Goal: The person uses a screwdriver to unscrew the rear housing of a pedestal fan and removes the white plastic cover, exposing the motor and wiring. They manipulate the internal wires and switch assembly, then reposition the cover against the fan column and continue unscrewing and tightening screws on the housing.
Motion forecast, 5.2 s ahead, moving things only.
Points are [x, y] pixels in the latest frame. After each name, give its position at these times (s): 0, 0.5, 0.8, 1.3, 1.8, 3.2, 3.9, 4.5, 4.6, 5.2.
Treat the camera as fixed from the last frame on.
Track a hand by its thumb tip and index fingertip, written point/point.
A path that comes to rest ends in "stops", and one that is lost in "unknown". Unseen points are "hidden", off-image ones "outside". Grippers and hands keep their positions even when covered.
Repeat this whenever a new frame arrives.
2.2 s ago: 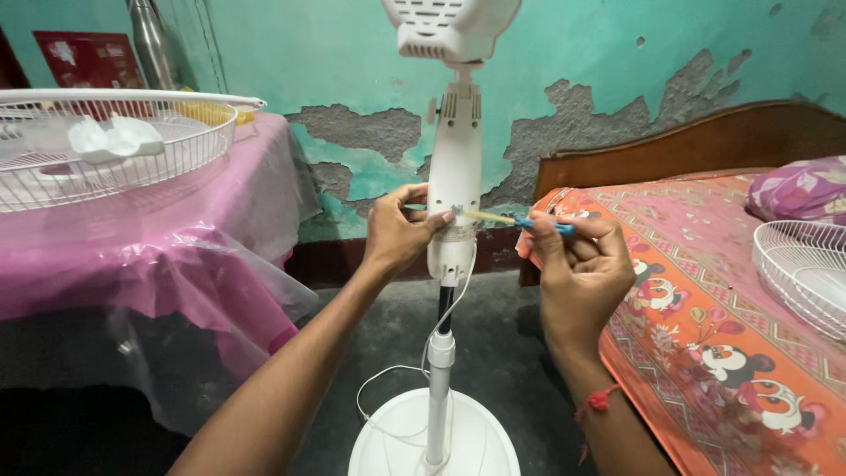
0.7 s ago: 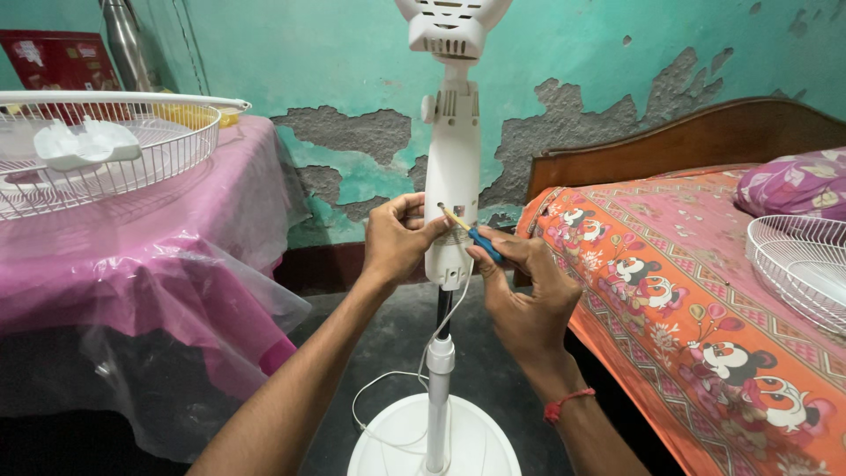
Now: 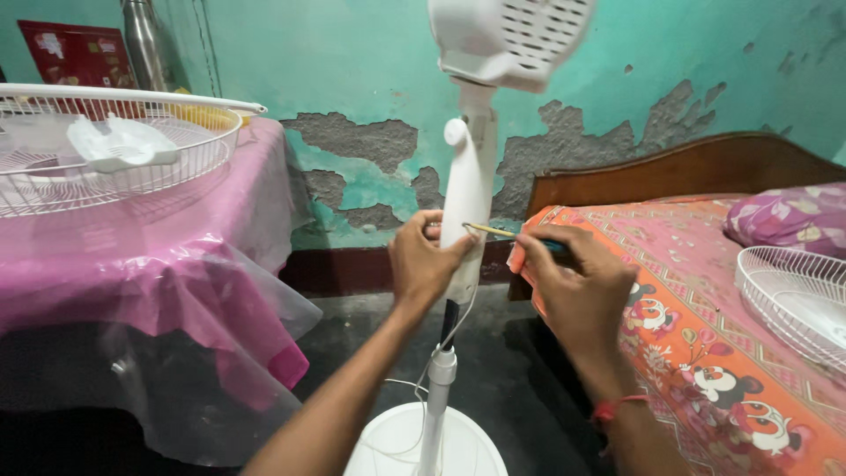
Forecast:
blue-handled screwdriver: [516, 237] [529, 233] [541, 232] [533, 232] [549, 255] [595, 328] [566, 240] [721, 362] [768, 413] [696, 387]
white pedestal fan: [468, 205] [474, 202] [489, 205] [492, 211] [485, 218] [478, 216] [463, 211] stops
left hand: [474, 238]/[446, 217] [469, 236]/[440, 201] [459, 215]/[461, 204] [460, 207]/[460, 211] [425, 195]/[429, 212] [437, 266]/[422, 238] [390, 294]/[397, 270] outside unknown
right hand: [526, 241]/[535, 233] [546, 233]/[559, 226] [559, 224]/[557, 252] [537, 232]/[546, 237] [568, 255]/[566, 278] [595, 331]/[597, 327] [552, 223]/[531, 250] [679, 346]/[657, 365] [717, 388]/[700, 404] [705, 396]/[706, 437]

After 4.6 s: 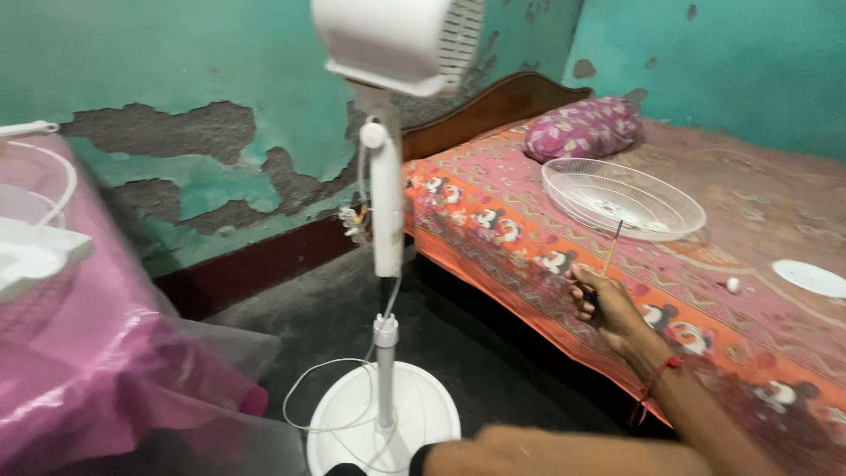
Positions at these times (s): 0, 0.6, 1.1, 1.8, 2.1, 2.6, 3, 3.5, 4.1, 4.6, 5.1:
blue-handled screwdriver: [604, 271] [564, 271] [503, 282] [378, 304] [390, 262] [404, 210] [413, 177] [396, 225] [377, 281] [365, 273] [377, 263]
white slotted plastic cover: [29, 258] [29, 258] [29, 258] [251, 272] [337, 307] [284, 346] [298, 367] [291, 311] [276, 286] [271, 272] [305, 228]
wired push-button switch assembly: [352, 222] [352, 222] [352, 222] [352, 222] [352, 222] [352, 222] [352, 222] [352, 222] [342, 239] [338, 242] [335, 248]
left hand: outside [452, 287]/[443, 306] outside [225, 269]/[264, 240] [333, 284]/[353, 274] [251, 337]/[295, 310] [261, 353]/[302, 325] [252, 284]/[290, 274] [240, 265]/[274, 259] [227, 255]/[267, 242] [267, 220]/[323, 210]
right hand: [578, 267]/[571, 281] [571, 275]/[576, 298] [195, 187]/[202, 245] [359, 314]/[359, 334] [486, 310]/[475, 305] [363, 197]/[390, 164] [378, 205]/[379, 183] [387, 203]/[372, 186] [361, 277]/[368, 250] [350, 266]/[356, 260] [351, 277]/[358, 273]

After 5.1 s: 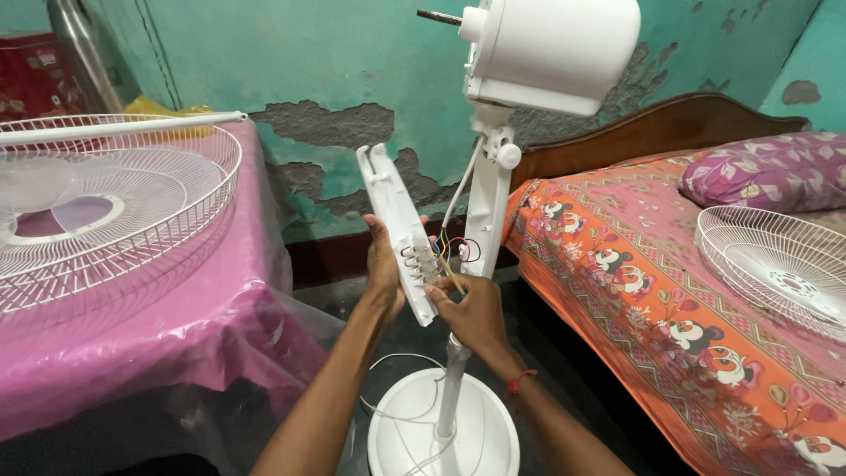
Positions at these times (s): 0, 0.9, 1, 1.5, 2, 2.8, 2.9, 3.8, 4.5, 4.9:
blue-handled screwdriver: [457, 283] [471, 283] [482, 282] [479, 265] [456, 265] [463, 281] [515, 302] outside [636, 301] [482, 247]
white slotted plastic cover: [399, 233] [407, 230] [409, 229] [410, 231] [408, 232] [411, 215] [405, 214] [438, 257] [408, 227] [406, 223]
wired push-button switch assembly: [422, 258] [415, 256] [417, 255] [418, 257] [422, 257] [421, 250] [417, 248] [443, 259] [425, 256] [419, 256]
left hand: [365, 220]/[421, 219] [424, 251]/[415, 234] [427, 251]/[417, 227] [424, 239]/[416, 227] [381, 236]/[415, 228] [424, 240]/[415, 229] [418, 241]/[410, 233] [441, 243]/[446, 258] [428, 241]/[416, 225] [423, 242]/[414, 225]
right hand: [429, 290]/[437, 287] [447, 291]/[449, 282] [456, 288]/[456, 280] [451, 265]/[449, 260] [427, 270]/[439, 265] [443, 287]/[447, 268] [488, 302]/[492, 290] outside [660, 275]/[655, 273] [448, 247]/[445, 240]

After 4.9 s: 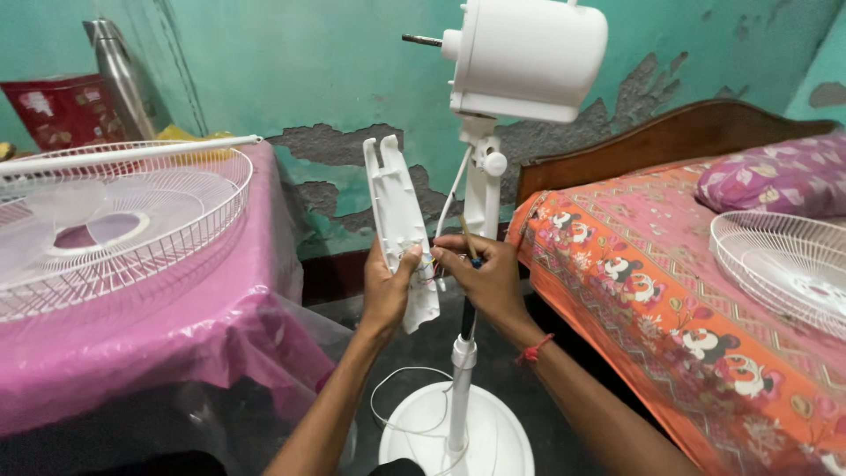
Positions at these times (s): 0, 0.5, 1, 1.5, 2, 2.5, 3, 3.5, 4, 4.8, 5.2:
blue-handled screwdriver: [472, 251] [456, 235] [453, 239] [458, 232] [465, 235] [464, 229] [464, 229] [448, 238] [455, 232] [452, 250] [452, 252]
white slotted plastic cover: [400, 231] [408, 221] [410, 218] [416, 211] [420, 212] [427, 209] [424, 210] [416, 218] [413, 221] stops
wired push-button switch assembly: [412, 262] [409, 253] [410, 251] [415, 244] [421, 248] [427, 244] [426, 244] [421, 251] stops
left hand: [415, 248]/[409, 233] [421, 250]/[417, 233] [418, 254]/[411, 227] [425, 249]/[415, 222] [430, 251]/[421, 221] [436, 243]/[427, 215] [428, 237]/[423, 217] [415, 230]/[417, 224] stops
right hand: [438, 251]/[436, 245] [421, 240]/[424, 234] [418, 242]/[421, 235] [422, 238]/[425, 239] [432, 240]/[432, 240] [437, 234]/[436, 235] [439, 233]/[436, 231] [437, 250]/[429, 235] [453, 239]/[445, 222] [450, 253]/[448, 243] [447, 253]/[447, 243]

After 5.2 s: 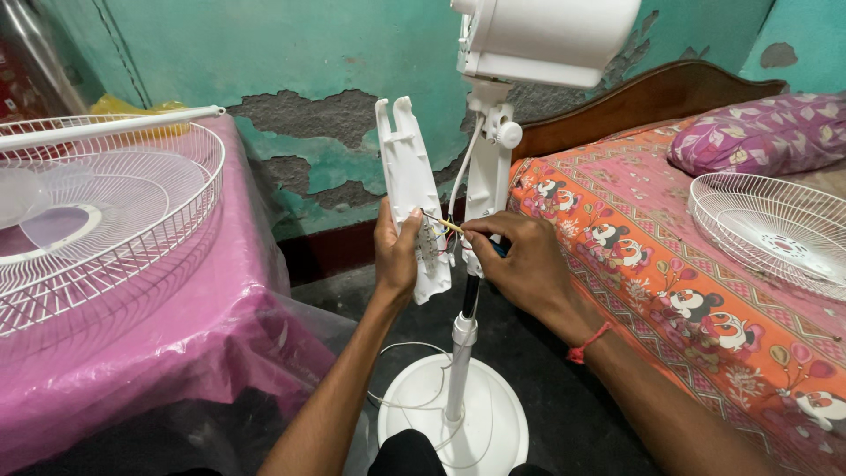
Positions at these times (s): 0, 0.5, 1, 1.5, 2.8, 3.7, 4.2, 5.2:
blue-handled screwdriver: [472, 235] [480, 226] [482, 216] [473, 221] [448, 190] [449, 195] [457, 194] [462, 198]
white slotted plastic cover: [412, 200] [421, 187] [418, 185] [409, 181] [397, 165] [388, 164] [392, 165] [399, 167]
wired push-button switch assembly: [428, 238] [426, 226] [422, 223] [415, 221] [398, 197] [392, 193] [396, 196] [401, 197]
left hand: [417, 212]/[416, 200] [435, 224]/[416, 191] [432, 225]/[414, 191] [427, 222]/[409, 188] [410, 201]/[406, 173] [407, 195]/[396, 165] [407, 200]/[398, 167] [412, 207]/[405, 166]
right hand: [467, 237]/[465, 226] [482, 226]/[475, 206] [484, 224]/[483, 207] [480, 230]/[473, 215] [444, 196]/[448, 171] [452, 204]/[459, 178] [462, 189]/[470, 207] [462, 202]/[478, 214]

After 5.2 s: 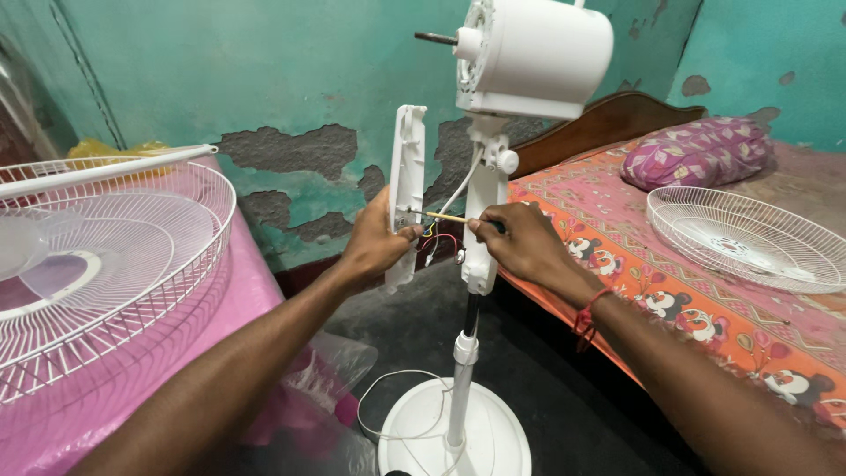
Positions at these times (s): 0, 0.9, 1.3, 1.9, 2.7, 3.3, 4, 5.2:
blue-handled screwdriver: [469, 221] outside [809, 324] [669, 310] [490, 293] [493, 292] [490, 298] [495, 303]
white slotted plastic cover: [406, 196] [403, 251] [414, 265] [422, 263] [412, 252] [415, 248] [412, 248] [416, 255]
wired push-button switch assembly: [408, 223] [424, 272] [429, 276] [439, 273] [430, 267] [434, 264] [435, 261] [438, 268]
left hand: [420, 232]/[410, 194] [419, 256]/[407, 252] [440, 267]/[425, 256] [454, 283]/[435, 266] [454, 281]/[428, 259] [460, 276]/[436, 256] [459, 273]/[433, 257] [466, 284]/[441, 262]
right hand: [471, 224]/[483, 235] [821, 317]/[824, 313] [782, 318]/[797, 315] [651, 309]/[642, 294] [472, 299]/[468, 283] [470, 293]/[473, 288] [481, 302]/[472, 286] [483, 302]/[475, 290]

